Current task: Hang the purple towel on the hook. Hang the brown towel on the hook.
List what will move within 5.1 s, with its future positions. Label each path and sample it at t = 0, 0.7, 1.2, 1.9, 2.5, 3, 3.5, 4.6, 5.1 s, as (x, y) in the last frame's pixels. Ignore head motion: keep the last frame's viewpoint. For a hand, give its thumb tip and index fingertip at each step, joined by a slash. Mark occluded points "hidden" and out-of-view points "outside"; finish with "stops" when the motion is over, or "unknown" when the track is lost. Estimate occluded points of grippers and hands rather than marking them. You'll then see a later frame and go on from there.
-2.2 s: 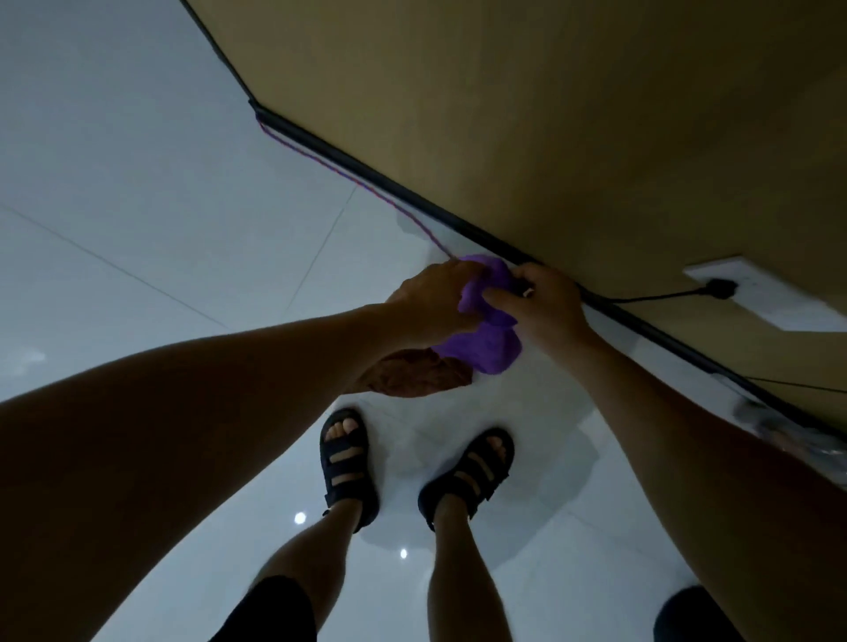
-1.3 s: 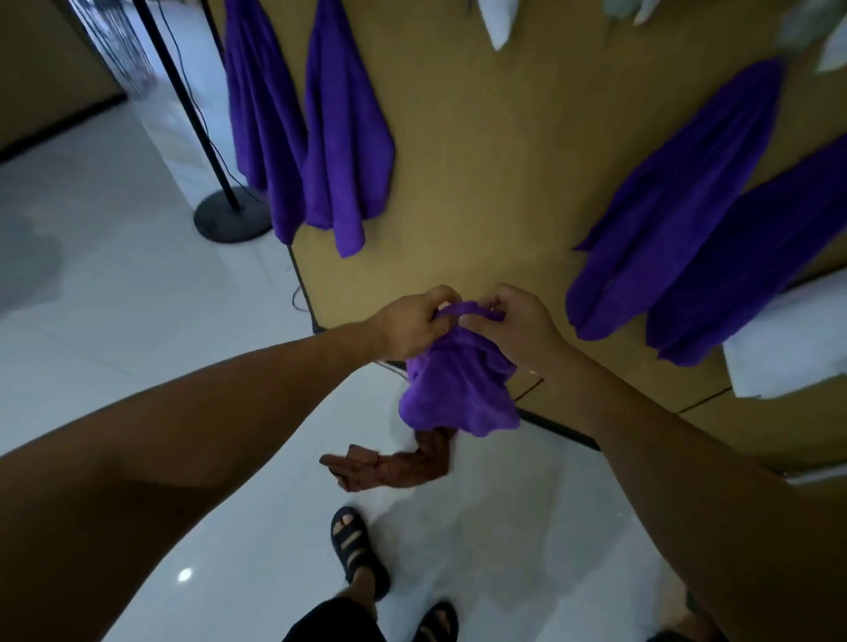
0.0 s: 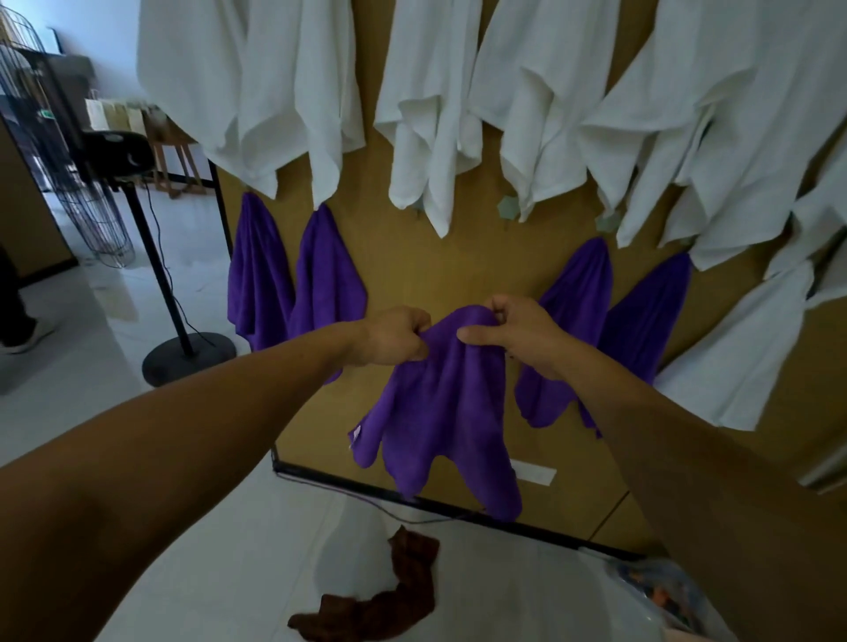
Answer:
purple towel: (446, 404) (439, 436) (477, 402) (468, 358) (491, 305) (487, 309) stops
left hand: (419, 354)/(423, 346) (454, 337)/(454, 343) (485, 305)/(481, 313) (484, 279)/(466, 287) (494, 211)/(491, 217) (490, 232)/(485, 242) (473, 278)/(466, 282) (363, 453)/(355, 426) (329, 509)/(326, 493)
right hand: (458, 336)/(470, 327) (484, 348)/(500, 341) (506, 311)/(514, 320) (504, 284)/(504, 291) (520, 217)/(522, 227) (517, 234)/(517, 247) (510, 267)/(506, 278) (395, 445)/(401, 431) (356, 488)/(359, 479)

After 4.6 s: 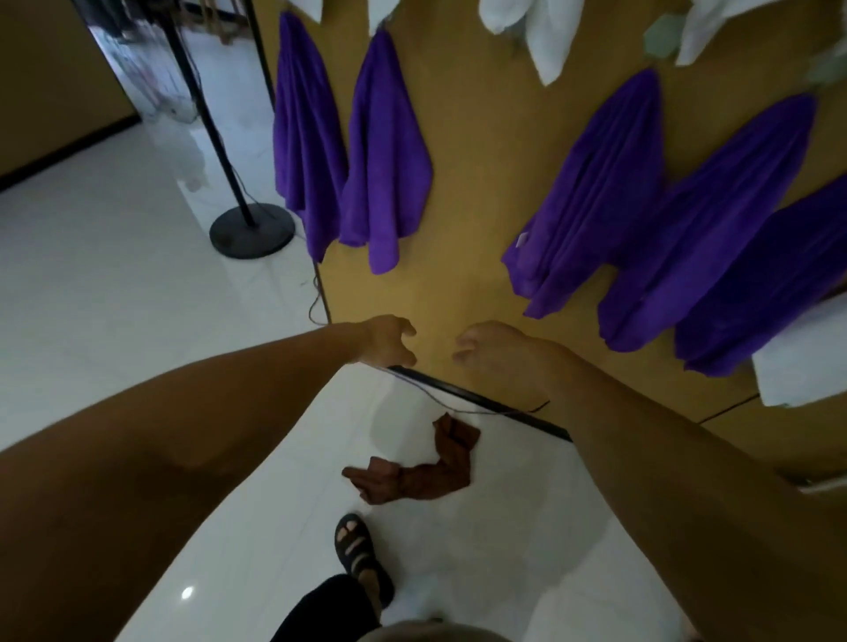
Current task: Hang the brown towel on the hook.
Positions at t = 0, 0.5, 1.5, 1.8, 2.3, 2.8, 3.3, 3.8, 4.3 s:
brown towel: (423, 474) (423, 474) (425, 475) (415, 472) (404, 398) (320, 332) (283, 389) (310, 345) (401, 277)
left hand: (415, 361)/(408, 328) (378, 402)/(376, 385) (396, 475)/(393, 467) (408, 464)/(407, 451) (399, 390)/(390, 389) (315, 289)/(317, 304) (260, 339)/(252, 341) (324, 212)/(333, 229) (427, 141)/(419, 168)
right hand: (452, 359)/(461, 341) (405, 387)/(410, 377) (432, 482)/(432, 474) (415, 453)/(414, 454) (409, 378)/(414, 379) (352, 282)/(362, 300) (316, 323)/(338, 339) (339, 202)/(354, 232) (422, 176)/(426, 187)

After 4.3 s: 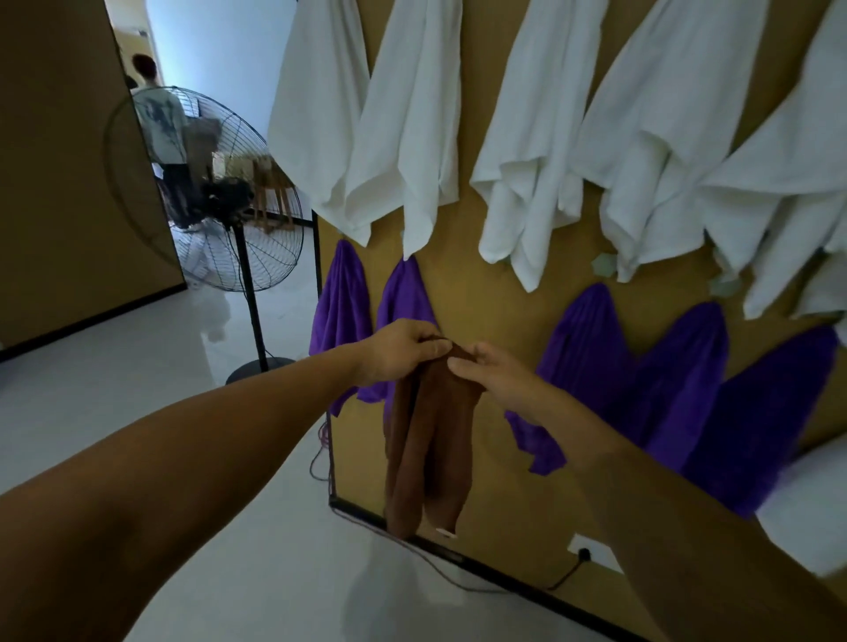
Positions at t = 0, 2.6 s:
brown towel: (431, 439) (478, 346)
left hand: (451, 341)/(445, 358) (484, 301)/(475, 312)
right hand: (447, 363)/(450, 371) (509, 305)/(509, 312)

